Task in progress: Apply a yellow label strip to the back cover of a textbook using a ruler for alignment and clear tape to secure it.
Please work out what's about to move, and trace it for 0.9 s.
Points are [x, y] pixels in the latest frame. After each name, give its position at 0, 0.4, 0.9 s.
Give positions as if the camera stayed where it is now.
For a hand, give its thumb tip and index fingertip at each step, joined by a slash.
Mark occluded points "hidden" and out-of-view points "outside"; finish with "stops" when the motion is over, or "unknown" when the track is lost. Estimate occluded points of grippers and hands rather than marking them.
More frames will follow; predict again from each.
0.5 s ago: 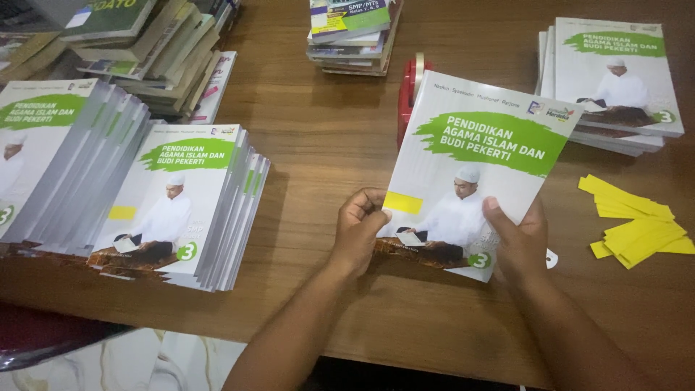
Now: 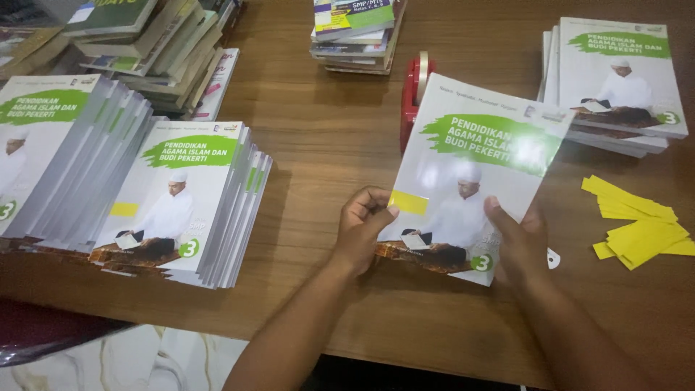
green and white textbook with yellow label: [471, 180] [480, 181] [487, 171]
left hand: [393, 218]/[392, 199] [387, 217]/[385, 193] [406, 216]/[403, 180]
right hand: [486, 197]/[496, 188] [487, 196]/[496, 186] [505, 195]/[516, 183]

